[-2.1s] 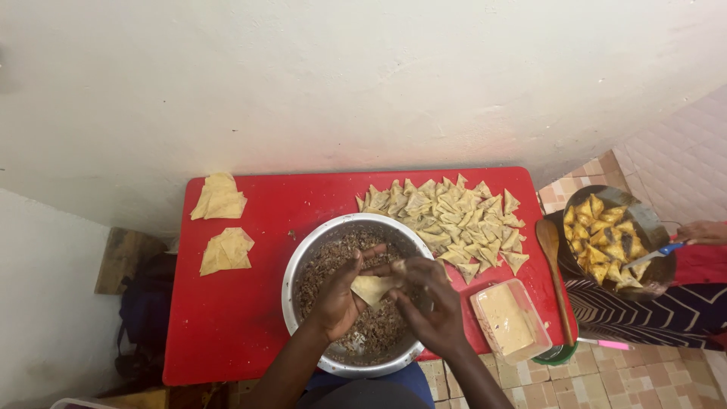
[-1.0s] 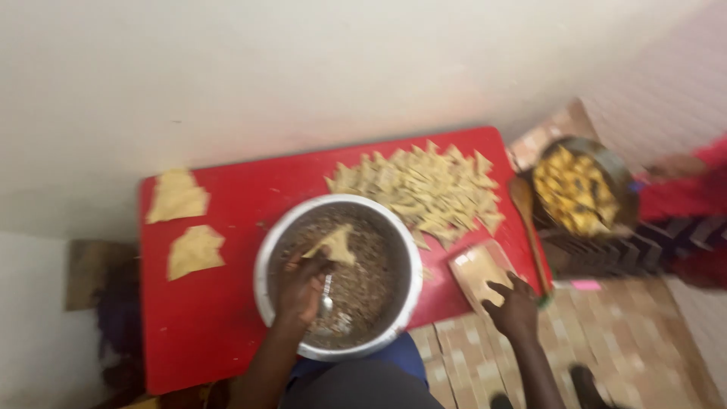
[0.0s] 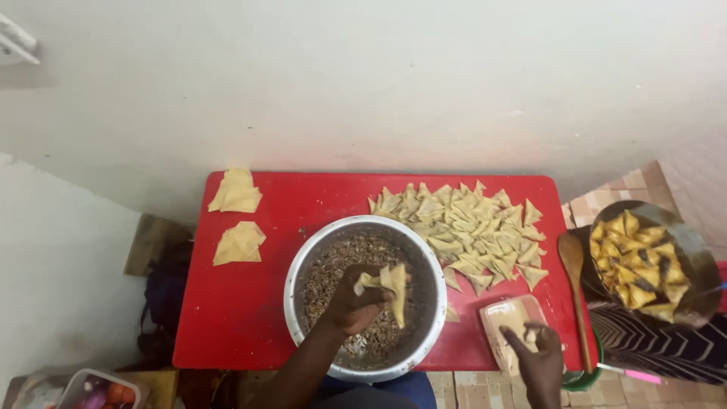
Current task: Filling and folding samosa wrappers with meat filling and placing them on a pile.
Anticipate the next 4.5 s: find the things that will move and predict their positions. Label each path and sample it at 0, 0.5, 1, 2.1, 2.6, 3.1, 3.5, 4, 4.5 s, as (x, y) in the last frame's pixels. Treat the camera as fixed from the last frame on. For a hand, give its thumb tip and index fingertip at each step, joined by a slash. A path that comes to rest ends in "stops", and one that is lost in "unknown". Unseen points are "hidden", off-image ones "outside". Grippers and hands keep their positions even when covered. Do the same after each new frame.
filled samosa wrapper: (389, 286) (386, 304) (343, 269) (446, 272) (518, 205) hidden hidden hidden hidden
pale folded pastry wrapper: (451, 314) (451, 314) (451, 314) (451, 314) (451, 314) (451, 314) (451, 296) (454, 277) (412, 289)
left hand: (391, 296)/(387, 291) (394, 310)/(388, 293) (337, 270)/(346, 274) (461, 272)/(439, 265) (526, 208)/(513, 206) (504, 199)/(503, 197) (414, 240)/(417, 241) (420, 316)/(428, 309) (413, 299)/(422, 264)
right hand: (506, 329)/(525, 336) (401, 335)/(407, 300) (335, 295)/(339, 280) (464, 303)/(481, 274) unknown

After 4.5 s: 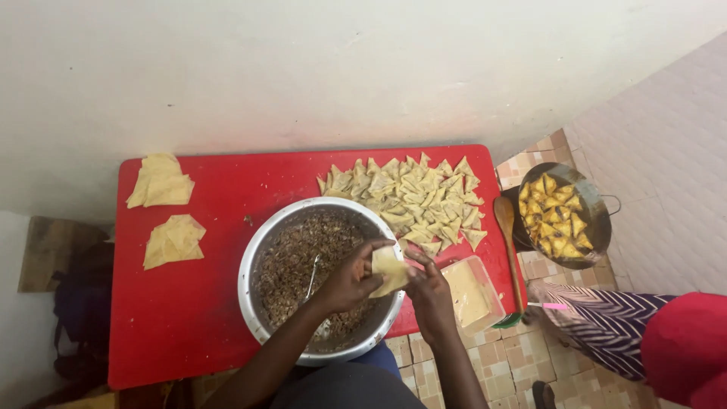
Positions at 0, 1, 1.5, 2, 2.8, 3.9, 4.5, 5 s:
pale folded pastry wrapper: (387, 270) (355, 272) (354, 280) (314, 251) (156, 244) (214, 275) (208, 269) hidden
pale folded pastry wrapper: hidden hidden hidden hidden hidden (166, 241) (171, 240) (207, 267)
left hand: (384, 278)/(389, 243) (349, 278)/(348, 260) (350, 276)/(348, 267) (301, 260)/(298, 241) (155, 270)/(149, 272) (206, 275)/(199, 278) (155, 263)/(154, 263) (194, 280)/(188, 280)
right hand: (405, 271)/(405, 254) (368, 278)/(374, 261) (360, 281)/(368, 252) (382, 256)/(383, 244) (354, 262)/(353, 249) (360, 262)/(361, 255) (359, 270)/(358, 264) (349, 270)/(351, 262)

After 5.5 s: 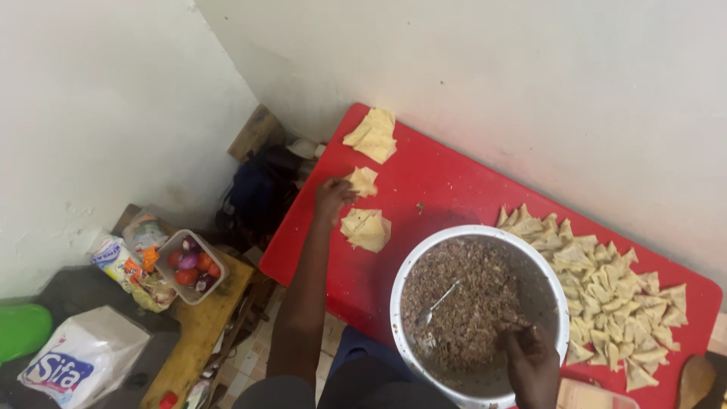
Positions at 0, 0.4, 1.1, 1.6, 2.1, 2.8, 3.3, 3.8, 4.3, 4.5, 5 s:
pale folded pastry wrapper: (361, 182) (369, 233) hidden hidden hidden hidden hidden hidden hidden hidden hidden
pale folded pastry wrapper: hidden (357, 184) (367, 235) stops
samosa pastry cone: hidden hidden hidden (377, 142) (374, 143) (385, 148) (360, 169) (370, 137) (369, 139) (373, 137) (376, 135)
left hand: (351, 186)/(349, 188) (343, 220)/(336, 217) (354, 249)/(344, 251) (361, 152)/(356, 145) (358, 153)/(351, 150) (377, 134)/(369, 140) (365, 158)/(359, 152) (359, 147)/(361, 141) (356, 148)/(355, 146) (358, 139)/(359, 137) (367, 126)/(370, 127)
right hand: (501, 328)/(502, 331) (498, 331)/(500, 322) (500, 340)/(497, 335) (502, 346)/(505, 338) (505, 349)/(506, 345) (501, 351)/(502, 348) (496, 353)/(499, 353) (495, 348)/(497, 344) (493, 342)/(495, 348) (494, 337)/(492, 339) (493, 335)/(491, 336)

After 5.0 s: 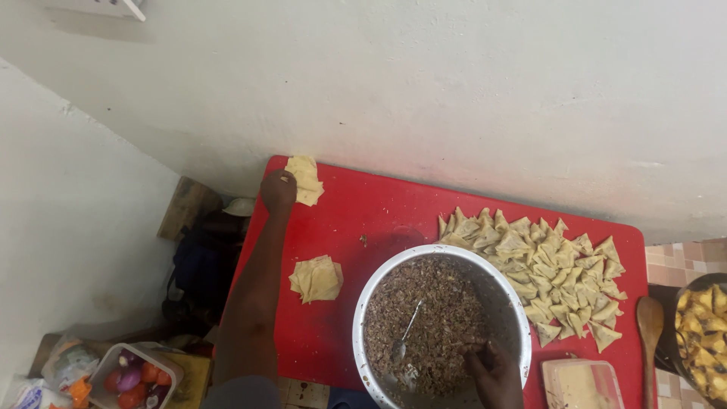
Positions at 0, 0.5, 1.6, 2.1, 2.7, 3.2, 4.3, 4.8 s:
samosa pastry cone: (301, 182) (304, 168) (492, 383) (480, 396) (381, 347) (339, 307) (440, 372) (449, 350)
metal spoon: (407, 329) (407, 329) hidden hidden hidden hidden (444, 323) (439, 322)
left hand: (289, 176)/(293, 176) (301, 166)/(300, 165) (491, 375)/(515, 330) outside/(476, 346) (394, 382)/(379, 307) (350, 335)/(331, 282) (443, 407)/(444, 337) (460, 390)/(457, 362)
right hand: (464, 350)/(463, 351) (461, 349)/(467, 354) (503, 370)/(511, 359) (510, 375)/(525, 373) (407, 336)/(406, 329) (414, 377)/(409, 359) (468, 380)/(471, 349) (485, 400)/(484, 388)

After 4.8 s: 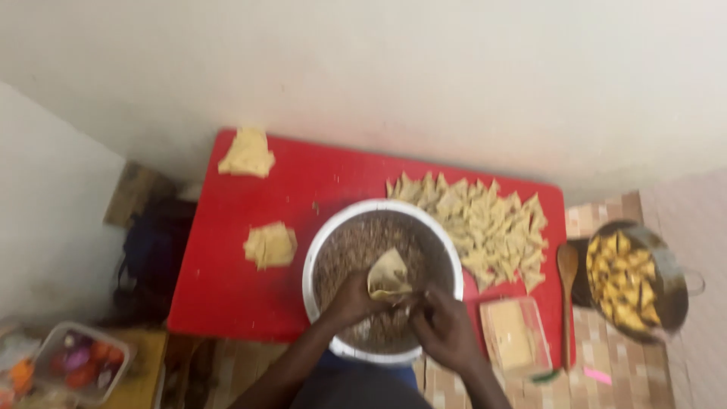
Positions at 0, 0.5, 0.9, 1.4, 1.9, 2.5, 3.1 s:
samosa pastry cone: (389, 276) (390, 276) (390, 290) (428, 290) (447, 279) (460, 308) (444, 285)
left hand: (398, 306)/(396, 286) (402, 291)/(409, 277) (407, 318)/(424, 291) (424, 287)/(424, 278) (446, 285)/(444, 267) (456, 313)/(466, 291) (436, 272)/(435, 259)
right hand: (415, 305)/(414, 296) (403, 284)/(408, 273) (409, 304)/(401, 289) (456, 300)/(470, 284) (511, 355)/(507, 327) (565, 337)/(576, 331) (447, 309)/(467, 309)

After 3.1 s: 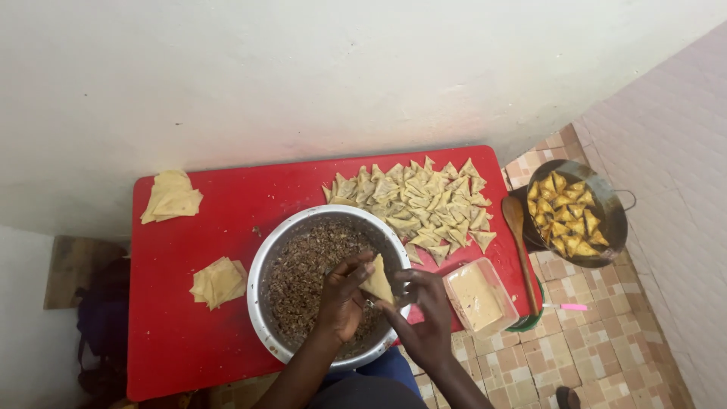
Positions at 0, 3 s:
left hand: (372, 269)/(370, 256) (244, 383)/(242, 346)

